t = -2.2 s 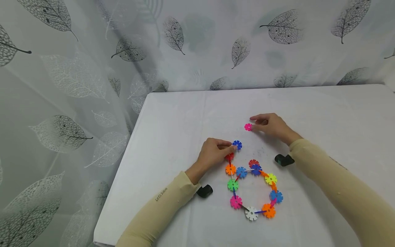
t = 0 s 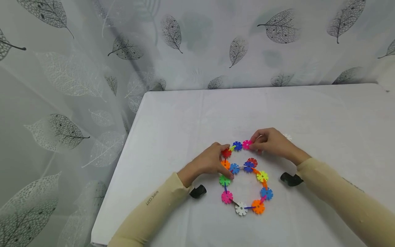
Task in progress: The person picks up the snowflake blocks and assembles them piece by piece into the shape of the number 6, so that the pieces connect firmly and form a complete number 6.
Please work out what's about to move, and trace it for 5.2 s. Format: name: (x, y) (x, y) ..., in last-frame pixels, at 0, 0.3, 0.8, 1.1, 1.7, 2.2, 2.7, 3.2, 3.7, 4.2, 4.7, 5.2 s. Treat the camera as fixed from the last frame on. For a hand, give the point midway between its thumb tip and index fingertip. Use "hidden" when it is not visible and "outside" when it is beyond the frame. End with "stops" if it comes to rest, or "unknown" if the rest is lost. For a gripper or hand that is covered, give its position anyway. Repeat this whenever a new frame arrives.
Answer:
red snowflake block: (252, 162) (252, 162) (252, 162) (252, 162) (252, 162) (252, 162) (252, 162) (252, 162) (252, 162) (251, 162) (256, 159) (258, 147)
left hand: (234, 161) (234, 161) (235, 160) (235, 149) stops
right hand: (252, 146) (251, 147) (253, 146) (253, 146) (251, 145) (249, 145) (247, 145) (252, 144) (256, 158) (252, 161) (258, 159) (260, 145)

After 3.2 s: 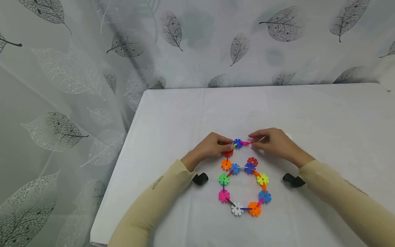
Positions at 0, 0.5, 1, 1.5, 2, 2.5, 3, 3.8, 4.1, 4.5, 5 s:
red snowflake block: (252, 161) (252, 161) (252, 162) (257, 158) (259, 146) (255, 144) (255, 146) stops
right hand: (253, 143) (257, 157) (253, 161) (259, 158) (261, 145) (259, 143) (258, 143) (254, 142) (254, 141) (255, 141) (256, 144)

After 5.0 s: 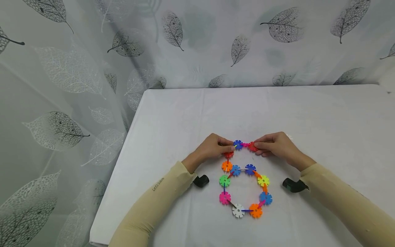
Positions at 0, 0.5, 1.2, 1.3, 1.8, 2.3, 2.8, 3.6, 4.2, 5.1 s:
white snowflake block: (289, 137) (289, 137) (289, 137) (289, 137) (289, 137) (289, 137) (287, 138) (278, 142) (263, 144) (261, 144)
right hand: (257, 144) (255, 144) (256, 142) (260, 139) (289, 119) (294, 126) (288, 138) (282, 140) (269, 144) (267, 145)

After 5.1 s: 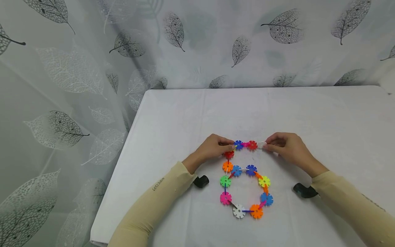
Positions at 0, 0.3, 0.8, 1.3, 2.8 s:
left hand: (237, 147) (236, 146) (236, 147) (236, 147) (228, 133)
right hand: (267, 146) (267, 146) (265, 147) (264, 145) (272, 140)

